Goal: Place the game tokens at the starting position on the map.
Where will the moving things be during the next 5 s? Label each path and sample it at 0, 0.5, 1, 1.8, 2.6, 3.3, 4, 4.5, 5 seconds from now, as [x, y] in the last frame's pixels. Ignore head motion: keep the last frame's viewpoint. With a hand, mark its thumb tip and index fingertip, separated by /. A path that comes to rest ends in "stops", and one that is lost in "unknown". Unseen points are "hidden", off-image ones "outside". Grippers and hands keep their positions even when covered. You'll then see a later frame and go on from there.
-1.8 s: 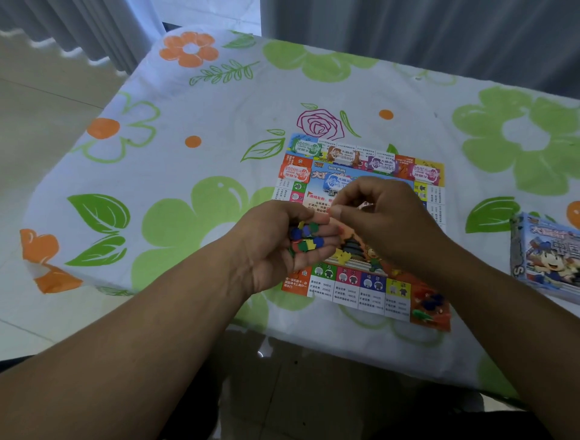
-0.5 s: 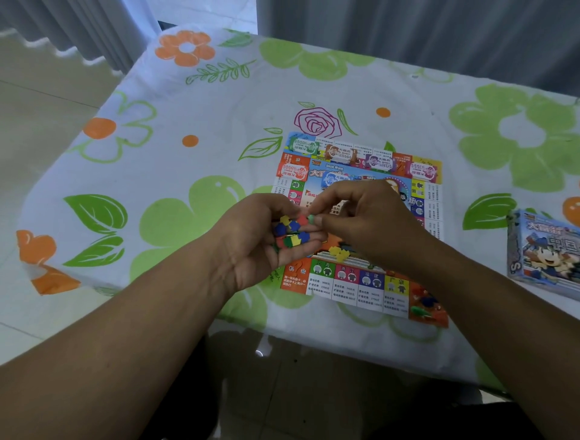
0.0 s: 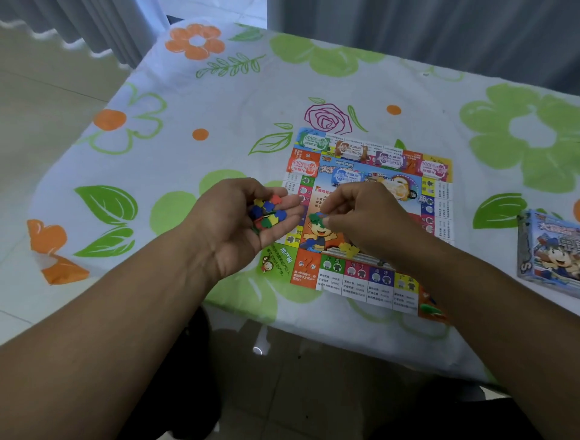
handful of colored game tokens: [267, 213] [271, 221] [283, 231] [291, 228] [278, 230] [296, 235] [311, 245] [302, 237] [306, 237]
red game token: [275, 200] [284, 206] [295, 207] [324, 199] hidden hidden hidden hidden hidden
yellow game token: hidden hidden hidden [294, 221] [282, 221] [299, 225] [315, 231] [347, 245] [346, 248]
blue game token: hidden hidden hidden hidden hidden hidden [325, 249] [314, 239] [318, 238]
left hand: [271, 200]/[290, 196] [277, 214]/[295, 204] [295, 221]/[308, 218] [297, 221]/[315, 215] [280, 219]/[301, 217] [294, 225]/[318, 220] [310, 233]/[334, 233] [309, 224]/[326, 227] [308, 207]/[328, 221]
right hand: [325, 220]/[324, 215] [325, 208]/[319, 205] [300, 215]/[298, 212] [329, 199]/[326, 202] [314, 237]/[310, 242] [303, 224]/[303, 225] [318, 229]/[311, 228] [348, 244]/[348, 247] [325, 222]/[325, 221]

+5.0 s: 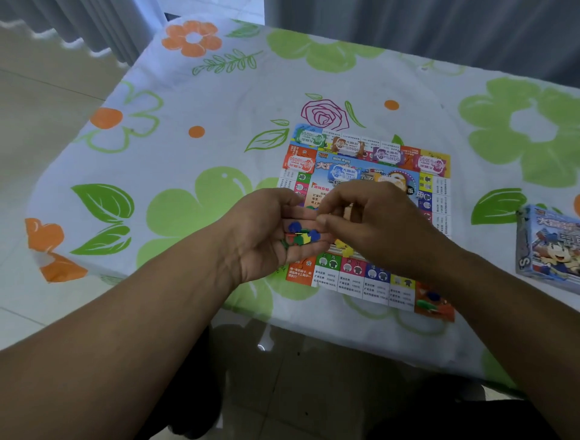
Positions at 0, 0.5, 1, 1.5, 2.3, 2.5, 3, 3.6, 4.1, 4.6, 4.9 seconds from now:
handful of colored game tokens: [302, 234] [308, 237] [304, 237] [287, 224] [275, 219] [279, 220] [287, 224] [274, 222] [276, 222] [293, 227] [294, 227]
blue game token: [314, 235] [322, 236] [311, 230] [300, 225] [288, 219] [292, 221] [296, 221] [314, 220] hidden hidden hidden
blue game token: hidden hidden hidden hidden hidden hidden hidden hidden [273, 214] [289, 221] [288, 219]
left hand: [303, 204]/[324, 218] [315, 193]/[317, 213] [314, 194]/[334, 211] [285, 195]/[306, 206] [272, 200]/[292, 201] [272, 209]/[295, 205] [270, 226]/[298, 209] [266, 218]/[291, 206] [268, 217]/[297, 208] [301, 222]/[318, 213] [292, 211]/[318, 209]
right hand: [320, 218]/[320, 218] [295, 248]/[299, 238] [303, 227]/[303, 226] [336, 198]/[339, 201] [330, 199]/[331, 205] [320, 210]/[320, 215] [299, 204]/[297, 202] [315, 214]/[315, 215] [311, 208]/[306, 210] [303, 218]/[294, 209] [308, 216]/[309, 210]

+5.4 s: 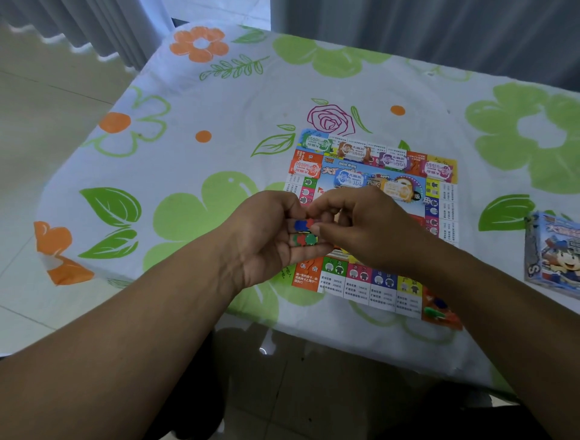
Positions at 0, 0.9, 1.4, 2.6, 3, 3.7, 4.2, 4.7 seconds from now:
handful of colored game tokens: [304, 234] [300, 232] [306, 234] [314, 241] [311, 241] [281, 231] [278, 232] [274, 229]
red game token: [310, 223] [348, 219] hidden hidden hidden hidden hidden hidden
blue game token: [300, 225] [296, 223] [304, 225] [310, 225] [309, 213] [320, 211] [320, 211] hidden
green game token: [310, 239] [305, 237] [312, 238] [320, 241] [314, 241] [282, 230] [279, 232] [275, 228]
left hand: [303, 222]/[327, 218] [296, 220]/[322, 217] [297, 227]/[328, 221] [291, 243]/[333, 224] [289, 247]/[329, 229] [264, 239]/[295, 214] [261, 241]/[291, 216] [259, 237]/[288, 214]
right hand: [315, 226]/[306, 221] [351, 215]/[350, 218] [323, 210]/[319, 209] [317, 221]/[309, 215] [317, 212]/[312, 211] [333, 203]/[325, 198] [323, 207]/[313, 198] [320, 208]/[315, 210]

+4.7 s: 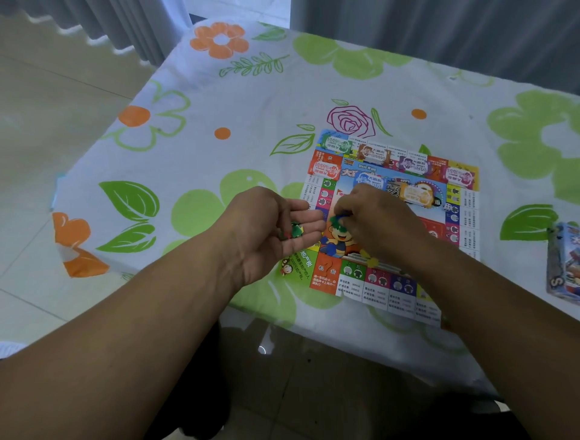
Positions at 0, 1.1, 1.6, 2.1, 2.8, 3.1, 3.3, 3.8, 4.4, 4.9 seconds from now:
handful of colored game tokens: [296, 230] [295, 232] [294, 240] [297, 242] [294, 233] [295, 234] [299, 239] [306, 239] [303, 239] [316, 235]
blue game token: hidden hidden hidden [331, 229] [327, 241] [329, 249] [329, 249] hidden hidden hidden
green game token: hidden hidden [326, 224] [323, 216] [309, 215] [310, 217] [317, 219] [320, 212] [346, 215] [346, 215]
green game token: [297, 230] [300, 231] [296, 240] [299, 242] [296, 233] [298, 234] [301, 238] [310, 238] [310, 238] [323, 233]
green game token: hidden hidden hidden hidden hidden hidden hidden hidden [295, 240] [308, 237]
left hand: [282, 238]/[309, 215] [295, 228]/[315, 213] [305, 220]/[314, 219] [317, 219]/[319, 222] [309, 210]/[314, 214] [310, 212]/[315, 215] [314, 217]/[319, 219] [316, 217]/[329, 220] [299, 228]/[324, 223] [314, 220]/[336, 217]
right hand: [340, 210]/[333, 212] [353, 205]/[352, 220] [331, 224]/[333, 231] [330, 225]/[330, 227] [334, 235]/[333, 241] [338, 231]/[340, 242] [328, 199]/[329, 203] [329, 219]/[325, 211] [353, 204]/[350, 201] [330, 240]/[321, 225]

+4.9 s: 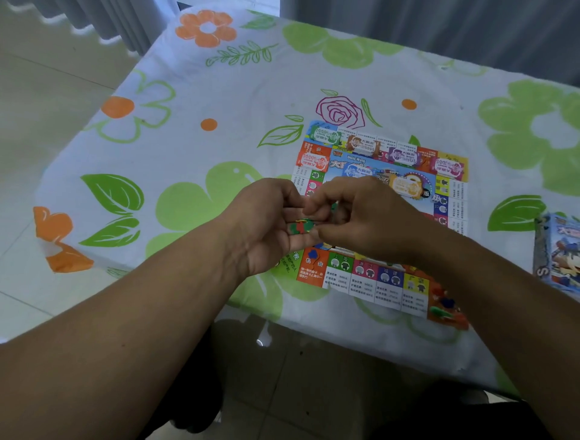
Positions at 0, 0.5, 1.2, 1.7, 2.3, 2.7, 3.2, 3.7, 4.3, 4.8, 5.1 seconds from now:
handful of colored game tokens: [301, 227] [306, 225] [308, 226] [308, 223] [293, 222] [297, 220] [311, 223] [307, 227] [299, 218] [288, 216] [289, 216]
green game token: [308, 225] [315, 221] [315, 218] [316, 211] [333, 207] [334, 208] hidden hidden hidden hidden hidden
yellow game token: hidden hidden [318, 226] [316, 221] [302, 219] [309, 217] [324, 220] [355, 244] [355, 243] hidden hidden
red game token: hidden hidden hidden [308, 223] [294, 223] [299, 223] [314, 225] [313, 229] [305, 219] [293, 219] [295, 218]
yellow game token: hidden hidden hidden hidden hidden [297, 214] [312, 218] [311, 223] [302, 212] [290, 210] [291, 210]
green game token: [294, 229] [299, 226] [302, 228] [301, 225] [284, 224] [288, 223] [303, 226] [302, 229] [295, 219] [282, 219] [284, 218]
left hand: [299, 211]/[321, 209] [309, 210]/[326, 201] [309, 214]/[333, 204] [303, 211]/[334, 205] [287, 227]/[314, 201] [294, 213]/[318, 200] [308, 218]/[331, 209] [308, 223]/[330, 208] [300, 213]/[322, 196] [285, 209]/[307, 194] [285, 206]/[308, 196]
right hand: [316, 232]/[307, 217] [319, 222]/[320, 221] [322, 218]/[313, 209] [325, 209]/[320, 208] [336, 198]/[335, 208] [325, 184]/[321, 184] [326, 222]/[325, 217] [352, 237]/[361, 238] [361, 236]/[365, 240] [322, 231]/[317, 235] [328, 199]/[319, 199]

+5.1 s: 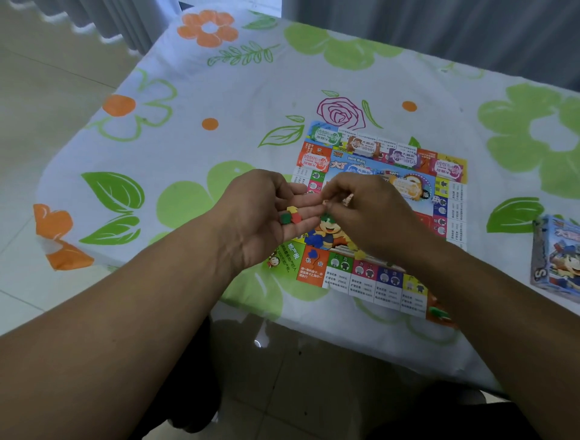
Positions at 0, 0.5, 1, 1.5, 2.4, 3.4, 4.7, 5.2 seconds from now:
handful of colored game tokens: [290, 216] [298, 220] [306, 220] [310, 221] hidden hidden hidden hidden
red game token: [295, 218] [307, 217] [364, 199] [358, 215] hidden hidden hidden hidden
yellow game token: [292, 210] [301, 214] [312, 216] [316, 216] [354, 240] stops
green game token: [285, 218] [297, 222] [304, 222] [308, 224] hidden [336, 207] [329, 203] hidden
left hand: [286, 206]/[309, 196] [302, 213]/[327, 203] [305, 221]/[328, 200] [309, 224]/[330, 202] [308, 229]/[331, 209] [312, 186]/[321, 189] [320, 204]/[331, 199] [334, 211]/[341, 186]
right hand: [328, 199]/[320, 199] [309, 220]/[312, 217] [365, 193]/[366, 200] [364, 196]/[357, 201] [357, 226]/[359, 235] [340, 195]/[340, 199] [332, 207]/[331, 197] [375, 207]/[363, 191]

